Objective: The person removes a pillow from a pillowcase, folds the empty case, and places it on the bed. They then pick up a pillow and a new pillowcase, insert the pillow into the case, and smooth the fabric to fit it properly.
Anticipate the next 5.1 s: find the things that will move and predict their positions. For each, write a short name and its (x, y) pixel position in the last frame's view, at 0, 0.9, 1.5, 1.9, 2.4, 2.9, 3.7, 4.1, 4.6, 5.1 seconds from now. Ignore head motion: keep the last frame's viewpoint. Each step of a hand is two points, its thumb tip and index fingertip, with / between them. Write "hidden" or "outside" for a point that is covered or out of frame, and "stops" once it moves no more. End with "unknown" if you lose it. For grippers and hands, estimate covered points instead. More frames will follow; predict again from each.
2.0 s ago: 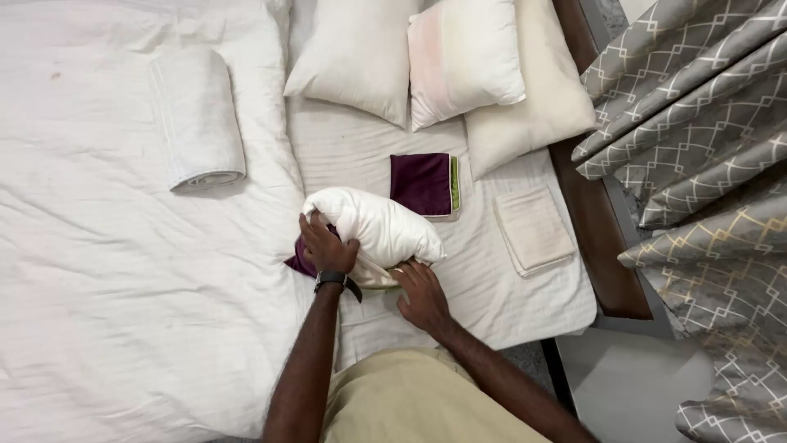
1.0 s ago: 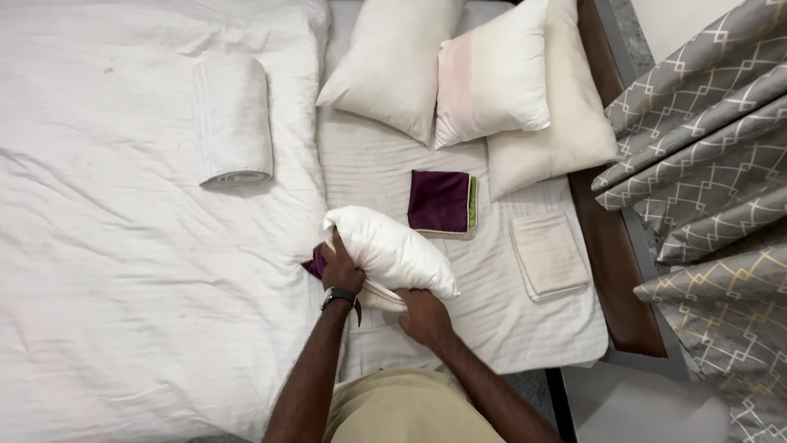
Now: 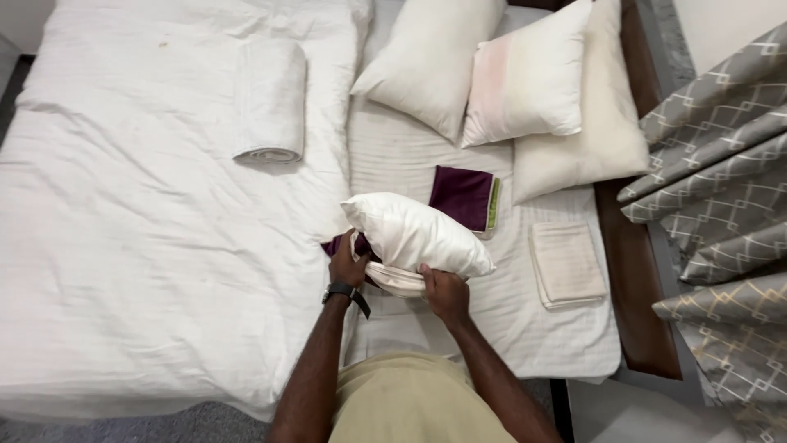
white square pillow with pink tint: (416, 237) (430, 262) (441, 274) (424, 278) (418, 239) (373, 240) (399, 236) (396, 227) (366, 238) (368, 239)
purple, green and cream satin pillowcase: (381, 273) (383, 279) (400, 281) (382, 278) (406, 277) (425, 241) (433, 226) (450, 228) (417, 218) (409, 208)
left hand: (368, 255)/(352, 227) (365, 260)/(361, 224) (386, 268)/(384, 225) (395, 285)/(385, 231) (357, 233)/(358, 222) (394, 310)/(390, 310) (403, 311)/(401, 299) (390, 273)/(391, 269) (361, 248)/(374, 247) (370, 256)/(378, 263)
right hand: (423, 268)/(424, 276) (392, 248)/(404, 238) (451, 281)/(456, 265) (450, 294)/(471, 261) (455, 256)/(476, 238) (396, 282)/(425, 251) (451, 271)/(455, 253) (473, 250)/(481, 236) (403, 255)/(435, 212) (406, 237)/(418, 201)

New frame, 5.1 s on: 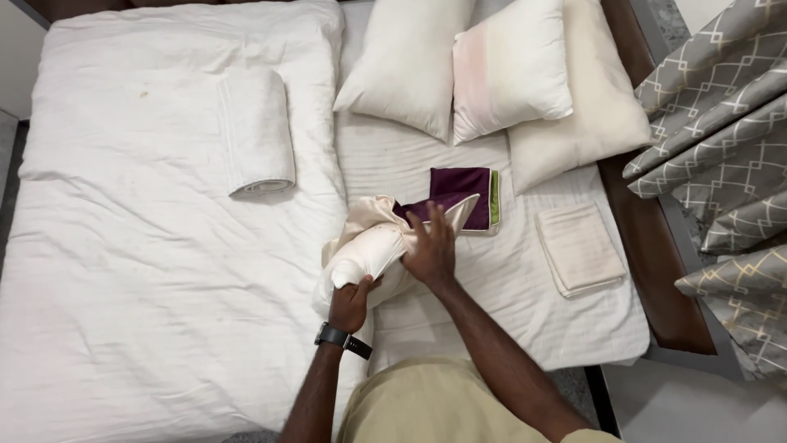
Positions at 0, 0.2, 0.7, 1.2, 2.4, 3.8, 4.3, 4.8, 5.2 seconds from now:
white square pillow with pink tint: (366, 258) (369, 261) (387, 256) (419, 268) (434, 229) (444, 257) (457, 277) (459, 273) (481, 265)
purple, green and cream satin pillowcase: (403, 221) (402, 225) (396, 210) (419, 217) (369, 234) (383, 233) (387, 242) (389, 238) (360, 257)
left hand: (370, 277)/(381, 280) (362, 281)/(374, 278) (338, 281)/(349, 281) (369, 304)/(367, 285) (396, 268)/(386, 256) (390, 274)/(354, 264) (380, 299)/(360, 276) (363, 289)/(353, 286) (319, 285)/(315, 292)
right hand: (405, 250)/(411, 213) (413, 250)/(437, 196) (446, 240)/(466, 204) (478, 272)/(491, 237) (410, 268)/(386, 241) (441, 287)/(436, 243) (410, 311)/(394, 270) (428, 286)/(413, 270) (551, 274)/(543, 266)

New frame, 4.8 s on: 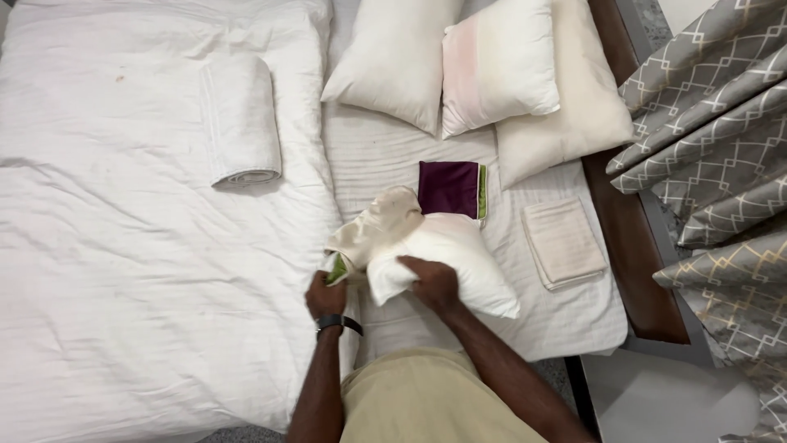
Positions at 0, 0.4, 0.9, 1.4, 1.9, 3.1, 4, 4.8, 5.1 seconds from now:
white square pillow with pink tint: (445, 261) (464, 253) (459, 274) (441, 286) (430, 288) (424, 281) (394, 107) stops
purple, green and cream satin pillowcase: (371, 229) (342, 249) (335, 235) (356, 199) (235, 284) (247, 307) (247, 307) (237, 292) (262, 307)
folded purple pillowcase with green edge: (451, 190) (451, 190) (451, 190) (451, 190) (451, 190) (451, 190) (451, 190) (451, 190) (433, 195)
left hand: (348, 279)/(337, 277) (303, 276)/(299, 284) (292, 227)/(300, 229) (348, 224)/(348, 196) (140, 292)/(132, 291) (401, 300)/(369, 276) (203, 302)/(160, 309) (287, 270)/(267, 301) (328, 288)/(315, 294)
right hand: (414, 274)/(400, 259) (532, 261)/(525, 253) (505, 300)/(499, 286) (421, 304)/(416, 303) (472, 269)/(488, 252) (471, 274)/(471, 266) (428, 257)/(437, 257) (447, 209)/(443, 222) (448, 217)/(449, 226)

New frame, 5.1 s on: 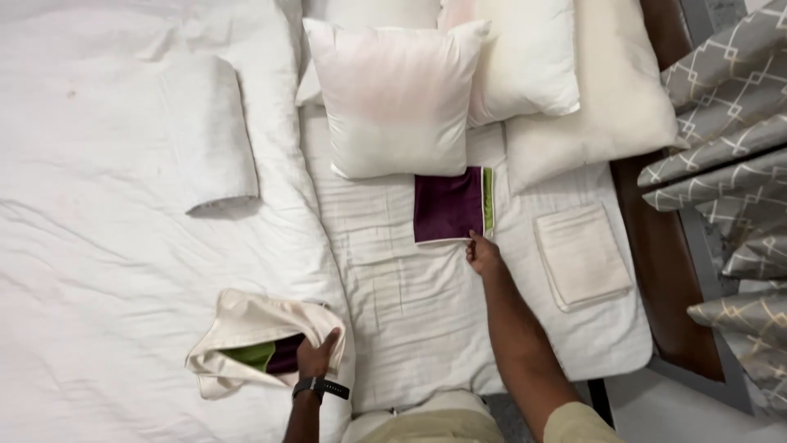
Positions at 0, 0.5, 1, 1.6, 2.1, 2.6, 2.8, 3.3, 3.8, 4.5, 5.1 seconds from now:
purple, green and cream satin pillowcase: (264, 345) (264, 359) (307, 378) (379, 341) (428, 347) (387, 374) (399, 367) (360, 382) (352, 322) (348, 316) (401, 370)
folded purple pillowcase with green edge: (453, 204) (462, 220) (493, 261) stops
left hand: (338, 329)/(323, 328) (349, 351)/(335, 347) (392, 403)/(368, 364) (400, 383)/(386, 341) (383, 395)/(389, 360) (377, 389)/(382, 373) (389, 393)/(387, 400) outside (176, 367)/(177, 349) (380, 420)/(373, 410) (354, 393)/(346, 375)
right hand: (468, 229)/(470, 239) (482, 243)/(485, 253) (493, 308)/(491, 314) (457, 345)/(447, 332) (403, 435)/(385, 413) (405, 385)/(416, 375) (410, 396)/(414, 376) (485, 347)/(483, 340) (502, 292)/(509, 288) outside/(374, 416) (424, 434)/(415, 414)

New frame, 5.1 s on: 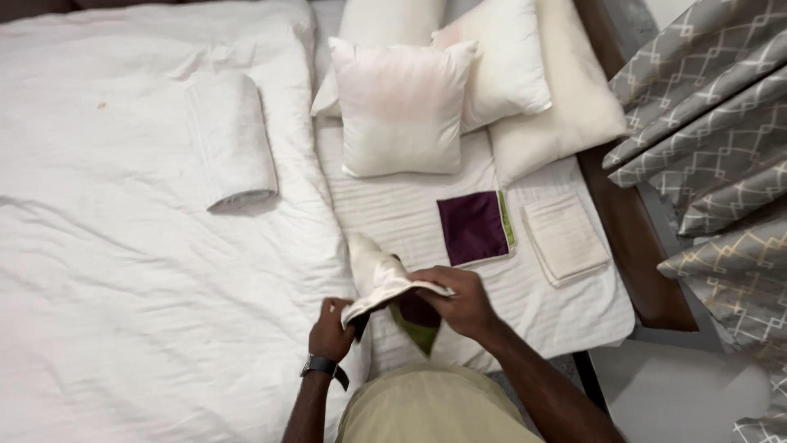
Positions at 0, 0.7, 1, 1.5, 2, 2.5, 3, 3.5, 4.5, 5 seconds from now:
purple, green and cream satin pillowcase: (396, 295) (376, 223) (337, 232) (366, 320) (363, 302) (353, 287) (362, 298) (373, 289) (390, 284) (407, 220)
left hand: (358, 319)/(350, 304) (273, 207)/(278, 192) (240, 295)/(244, 277) (305, 386)/(298, 383) (307, 309)/(283, 312) (289, 316)/(291, 321) (312, 325)/(298, 329) (349, 308)/(354, 286) (341, 279)/(342, 273) (350, 256)/(367, 239)
right hand: (415, 297)/(408, 279) (481, 192)/(479, 184) (488, 253)/(468, 239) (447, 341)/(447, 340) (424, 287)/(444, 277) (420, 256)/(422, 255) (431, 304)/(437, 286) (390, 292)/(395, 254) (412, 289)/(436, 270) (463, 218)/(471, 215)

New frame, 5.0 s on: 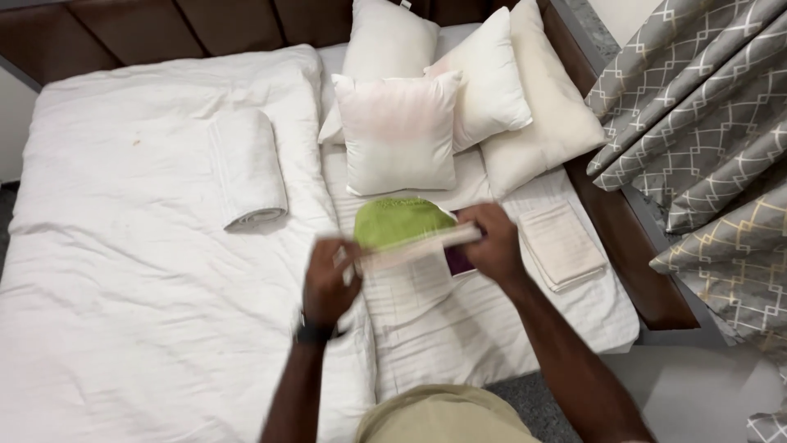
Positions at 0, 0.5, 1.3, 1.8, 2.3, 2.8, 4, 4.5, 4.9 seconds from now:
purple, green and cream satin pillowcase: (406, 231) (410, 326) (411, 308) (409, 318) (413, 303) (407, 309) (409, 311) (439, 326) (468, 310)
left hand: (354, 267)/(369, 249) (380, 391)/(391, 378) (379, 298)/(368, 290) (379, 342)/(382, 337) (381, 326)/(385, 296) (383, 301)/(372, 288) (392, 317)/(383, 324) (412, 327)/(414, 330) (458, 323)/(456, 318)
right hand: (458, 229)/(464, 225) (442, 391)/(444, 382) (440, 291)/(453, 278) (433, 336)/(437, 325) (438, 309)/(443, 302) (433, 312)/(440, 307) (431, 306)/(437, 302) (469, 322)/(469, 303) (491, 297)/(477, 276)

